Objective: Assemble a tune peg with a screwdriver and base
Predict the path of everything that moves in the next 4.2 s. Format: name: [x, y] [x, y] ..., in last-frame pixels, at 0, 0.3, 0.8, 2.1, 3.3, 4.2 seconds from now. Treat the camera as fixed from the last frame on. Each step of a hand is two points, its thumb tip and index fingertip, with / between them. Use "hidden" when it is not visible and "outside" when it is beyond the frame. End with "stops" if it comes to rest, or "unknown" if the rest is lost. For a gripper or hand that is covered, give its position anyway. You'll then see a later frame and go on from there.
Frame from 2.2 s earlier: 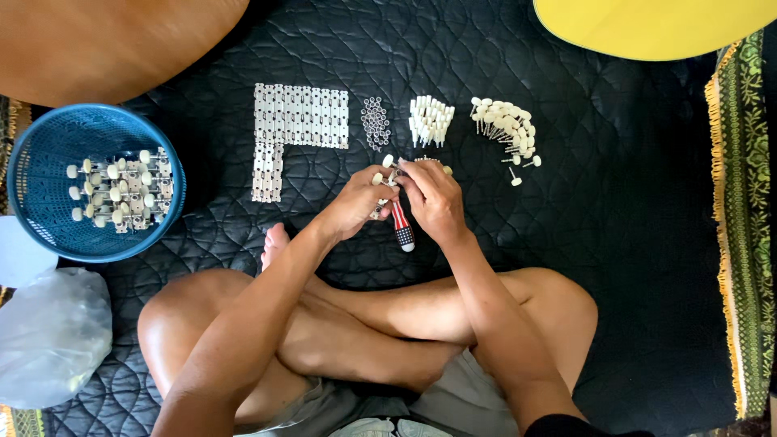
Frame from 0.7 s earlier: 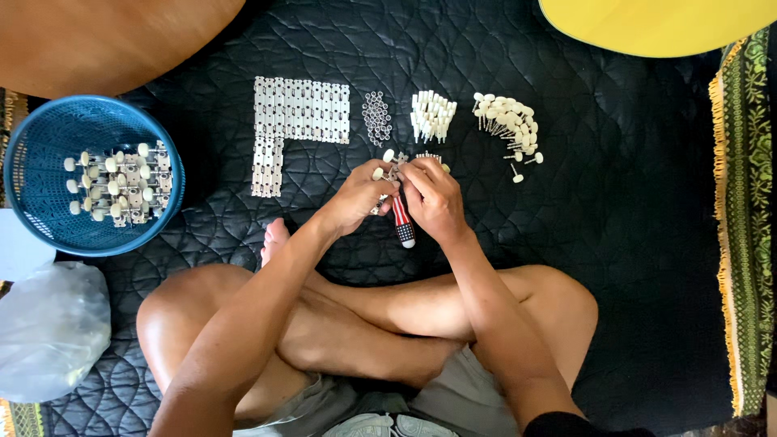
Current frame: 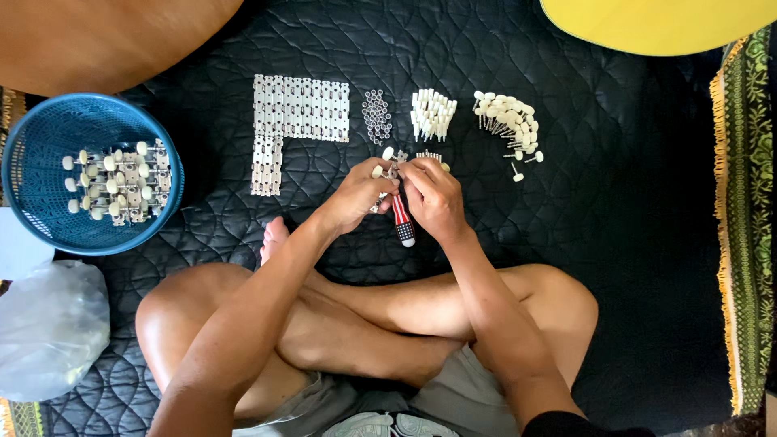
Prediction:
American-flag screwdriver: [401, 216] [401, 216] [397, 211] [410, 181] stops
metal tuning peg assembly with cream knobs: [386, 178] [386, 177] [374, 166] [371, 160] stops
left hand: [395, 184]/[398, 171] [395, 183]/[397, 169] [383, 169]/[385, 159] [375, 171]/[375, 161] [369, 168]/[367, 148] [369, 172]/[367, 153]
right hand: [408, 172]/[397, 168] [406, 168]/[402, 161] [389, 231]/[402, 207] [414, 193]/[407, 176] [415, 186]/[412, 178] [409, 190]/[407, 180]

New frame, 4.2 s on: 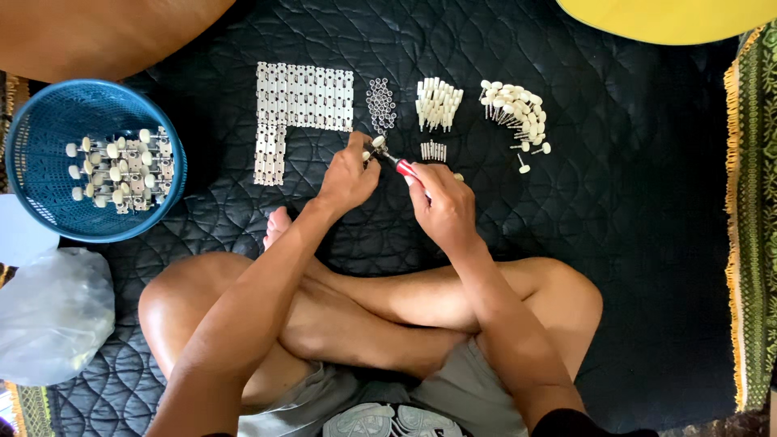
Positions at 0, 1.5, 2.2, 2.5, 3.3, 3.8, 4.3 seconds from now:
left hand: [371, 161]/[370, 142] [366, 159]/[361, 136] stops
right hand: [412, 179]/[410, 169] [406, 189]/[420, 173] [422, 171]/[417, 167] [416, 177]/[420, 166] [421, 175]/[425, 166] [424, 170]/[420, 168] [426, 169]/[421, 163]

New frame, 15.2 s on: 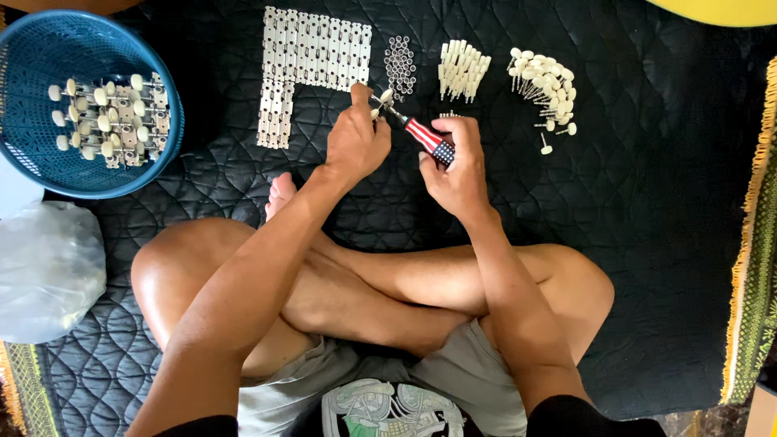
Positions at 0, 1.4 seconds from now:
right hand: [421, 152]/[433, 125] [439, 132]/[450, 117]

